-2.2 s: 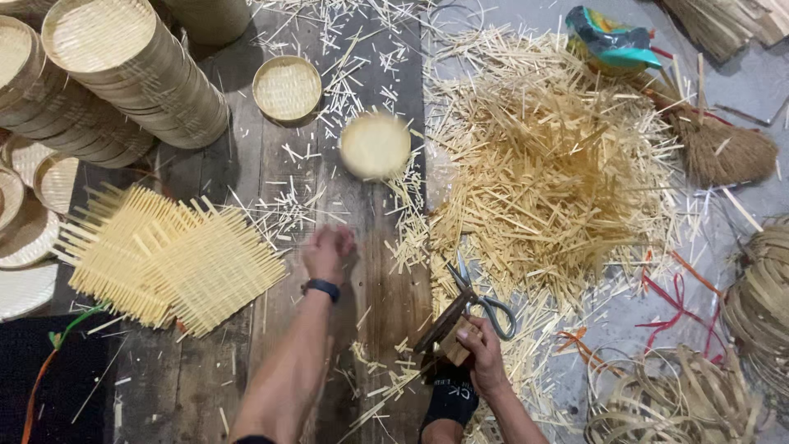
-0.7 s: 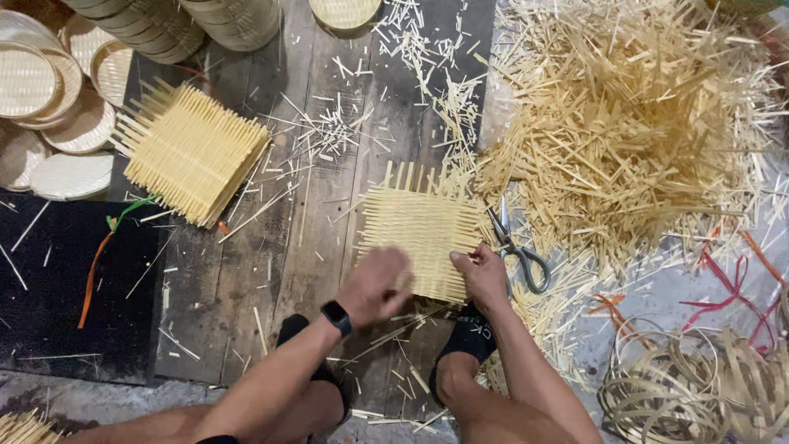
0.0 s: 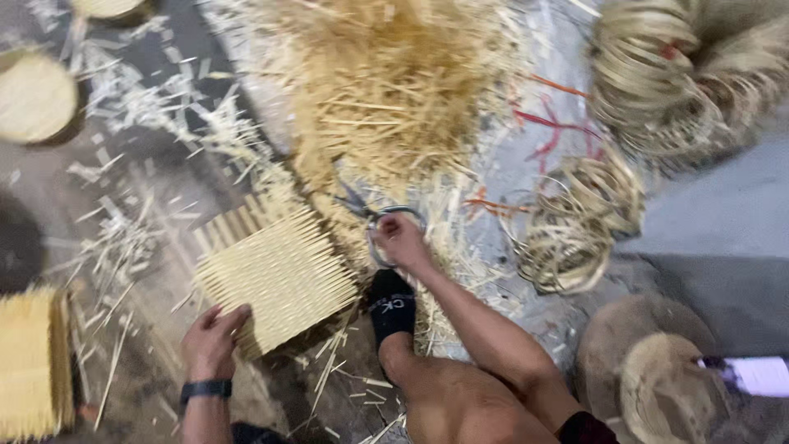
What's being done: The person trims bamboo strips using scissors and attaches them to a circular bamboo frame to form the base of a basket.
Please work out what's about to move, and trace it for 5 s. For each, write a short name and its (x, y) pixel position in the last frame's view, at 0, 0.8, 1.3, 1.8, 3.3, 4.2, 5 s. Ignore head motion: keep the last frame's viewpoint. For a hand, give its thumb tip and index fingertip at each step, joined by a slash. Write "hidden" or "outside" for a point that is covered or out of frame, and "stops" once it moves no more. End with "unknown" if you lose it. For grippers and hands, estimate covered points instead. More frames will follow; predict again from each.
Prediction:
thin bamboo hoop: hidden (535, 225) (363, 329) (355, 346) (279, 329) (302, 349) (271, 311)
left hand: (247, 309)/(229, 305) (227, 291)/(186, 279) (300, 286)/(313, 276) (256, 266)/(288, 310) (149, 309)/(201, 304) (239, 296)/(243, 325) (178, 285)/(199, 303)
right hand: (370, 233)/(381, 223) (529, 254)/(527, 246) (329, 292)/(330, 273) (301, 308)/(303, 298) (328, 261)/(316, 263) (292, 272)/(327, 296) (312, 251)/(315, 250)

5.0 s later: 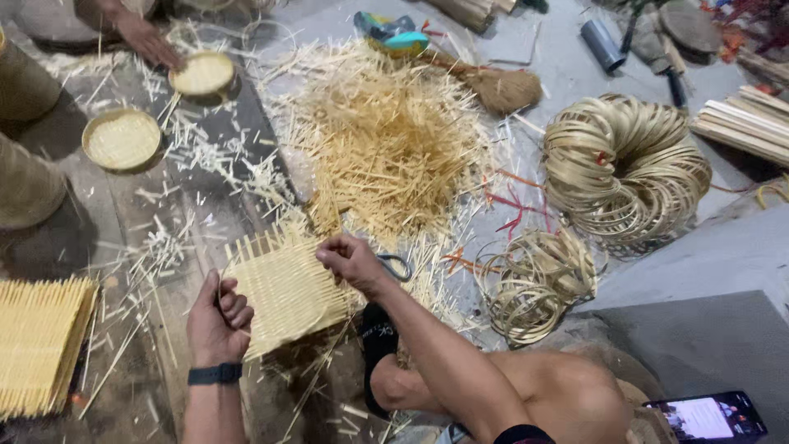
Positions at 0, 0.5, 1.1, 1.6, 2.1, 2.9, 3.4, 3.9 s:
thin bamboo hoop: (281, 302) (270, 305) (258, 301) (261, 303) (256, 301) (289, 301) (274, 295) (281, 306)
left hand: (214, 274)/(227, 289) (227, 321)/(221, 316) (219, 318)/(209, 316) (224, 323)/(214, 322) (220, 326)/(210, 326) (267, 266)/(267, 260) (258, 260)/(258, 262) (263, 262)/(260, 272)
right hand: (319, 254)/(322, 257) (303, 282)/(302, 273) (291, 278)/(293, 271) (289, 280)/(293, 273) (288, 279)/(291, 271) (297, 332)/(306, 346) (259, 258)/(258, 242) (278, 260)/(290, 270)

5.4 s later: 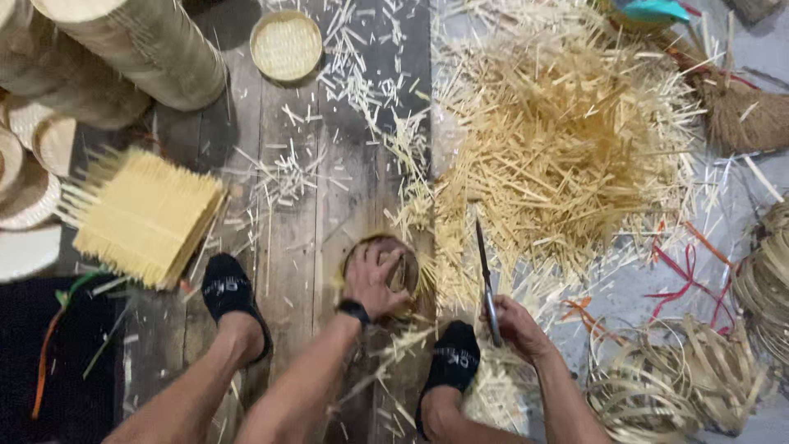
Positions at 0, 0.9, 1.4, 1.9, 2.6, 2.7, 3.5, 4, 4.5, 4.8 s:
round dark wooden mold with block handle: (380, 274) (395, 266) (397, 265) (402, 262) (404, 277) (402, 274) (415, 278) (410, 271) (410, 270) (406, 281)
woven bamboo mat: (385, 276) (392, 261) (396, 261) (399, 258) (401, 272) (399, 269) (414, 269) (412, 269) (414, 268) hidden
thin bamboo hoop: hidden (394, 266) (397, 265) (401, 262) (404, 277) (402, 274) (407, 272) (410, 271) (410, 270) (403, 280)
large metal scissors: (487, 290) (446, 264) (450, 261) (462, 263) (449, 260) (453, 264) (463, 272) (466, 271) (465, 272) (451, 276)
left hand: (402, 287)/(401, 243) (407, 292)/(391, 242) (392, 294)/(405, 243) (414, 285)/(401, 238) (399, 293)/(420, 252) (394, 290)/(420, 254) (410, 301)/(413, 242) (420, 289)/(391, 236) (408, 290)/(412, 237) (408, 300)/(417, 255)
right hand: (498, 311)/(487, 307) (454, 275)/(475, 259) (458, 276)/(480, 259) (478, 272)/(488, 274) (450, 273)/(478, 258) (457, 273)/(479, 265) (469, 277)/(482, 269) (475, 282)/(485, 271) (473, 277)/(481, 281) (458, 287)/(475, 273)

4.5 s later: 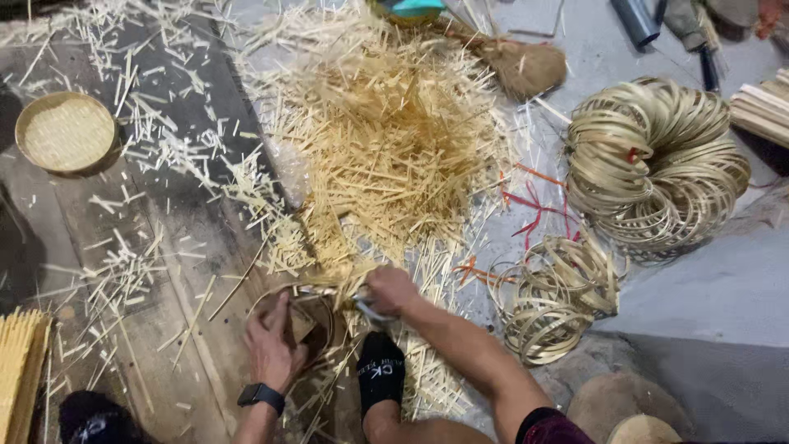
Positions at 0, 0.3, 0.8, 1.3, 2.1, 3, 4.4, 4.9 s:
round dark wooden mold with block handle: (296, 326) (295, 339) (281, 338) (279, 339) (293, 358) (282, 343) (302, 340) (347, 326)
woven bamboo mat: (298, 322) hidden hidden hidden hidden hidden (272, 368) (139, 175)
thin bamboo hoop: (296, 326) (293, 340) (281, 340) (279, 340) (294, 354) (284, 345) (273, 367) (139, 175)
large metal scissors: (354, 297) (343, 308) (335, 304) (375, 272) stops
left hand: (304, 346)/(283, 293) (307, 356)/(295, 308) (313, 353)/(291, 314) (315, 350)/(278, 310) (278, 321)/(272, 317) (261, 378)/(262, 372) (232, 360)/(237, 365) (206, 304)/(228, 301)
right hand: (362, 298)/(373, 297) (354, 314)/(364, 292) (347, 316)/(360, 290) (374, 292)/(396, 276) (316, 327)/(323, 325) (324, 348)/(325, 353) (305, 351)/(321, 319) (346, 329)/(359, 317)

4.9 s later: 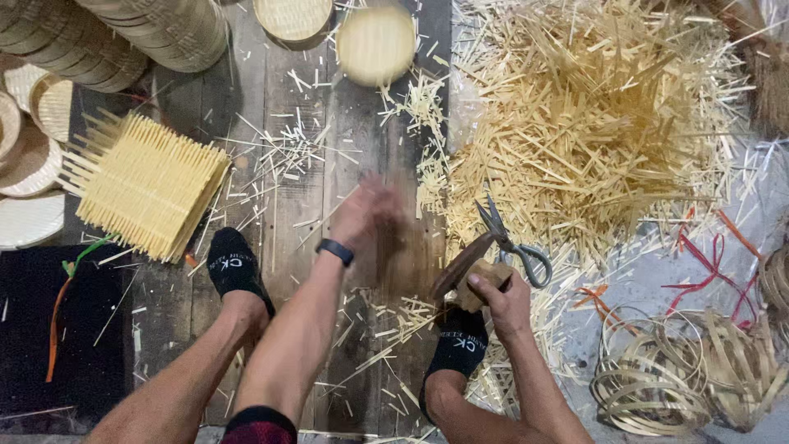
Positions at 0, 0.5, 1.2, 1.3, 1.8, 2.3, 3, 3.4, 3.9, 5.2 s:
round dark wooden mold with block handle: (475, 275) (404, 255) (402, 254) (402, 254) (402, 254) hidden hidden hidden hidden hidden
woven bamboo mat: (150, 185) (150, 185) (143, 171) (130, 159) (202, 189) (388, 225) (398, 246) (399, 247) (399, 245) (394, 242)
stack of woven bamboo mats: (154, 189) (154, 189) (154, 189) (154, 189) (201, 168) (217, 173) stops
left hand: (370, 188)/(382, 194) (364, 237)/(357, 223) (175, 213)/(165, 204) (166, 214)/(158, 205) (178, 225)/(185, 212) (336, 280)/(340, 266) (359, 255)/(352, 249) (358, 255)/(352, 252) (378, 257)/(386, 234) (444, 263)/(438, 223)
right hand: (474, 278)/(486, 274) (434, 269)/(434, 270) (436, 295)/(433, 300) (434, 296)/(432, 299) (422, 300)/(428, 300) (472, 258)/(447, 261) (436, 258)/(441, 257) (434, 256)/(442, 249) (433, 254)/(443, 247) (704, 297)/(705, 299)

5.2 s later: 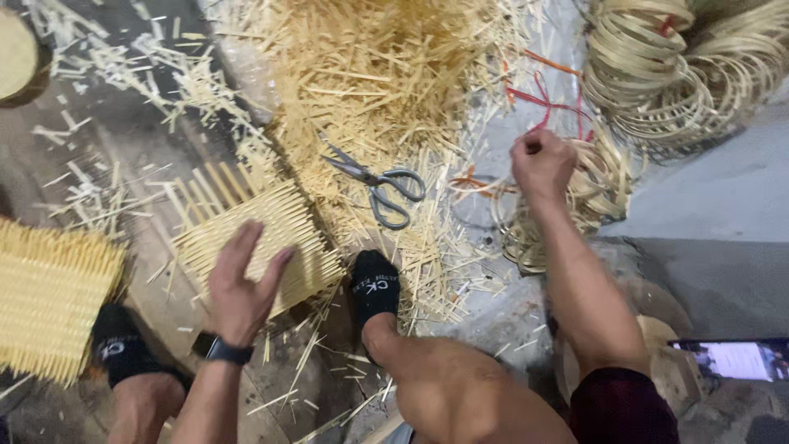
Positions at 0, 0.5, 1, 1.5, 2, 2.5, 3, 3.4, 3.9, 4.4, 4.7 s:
thin bamboo hoop: (530, 203) (305, 261) (293, 398) (235, 329) (236, 330) (256, 289) (247, 272) (250, 270) (253, 271) (246, 272) (258, 268)
left hand: (289, 255)/(261, 222) (238, 261)/(268, 240) (178, 283)/(250, 329) (120, 314)/(173, 316) (122, 304)/(142, 324) (187, 295)/(181, 288) (206, 290)/(193, 285) (217, 292)/(206, 288) (210, 287)/(208, 291) (204, 266)/(195, 265) (221, 230)/(223, 223)
right hand: (520, 141)/(523, 142) (335, 201)/(342, 189) (240, 356)/(209, 351) (254, 261)/(255, 255) (252, 244)/(261, 273) (279, 248)/(285, 238) (279, 248)/(281, 236) (277, 241)/(282, 233) (279, 244)/(286, 238) (267, 254)/(278, 251) (273, 292)/(287, 310)

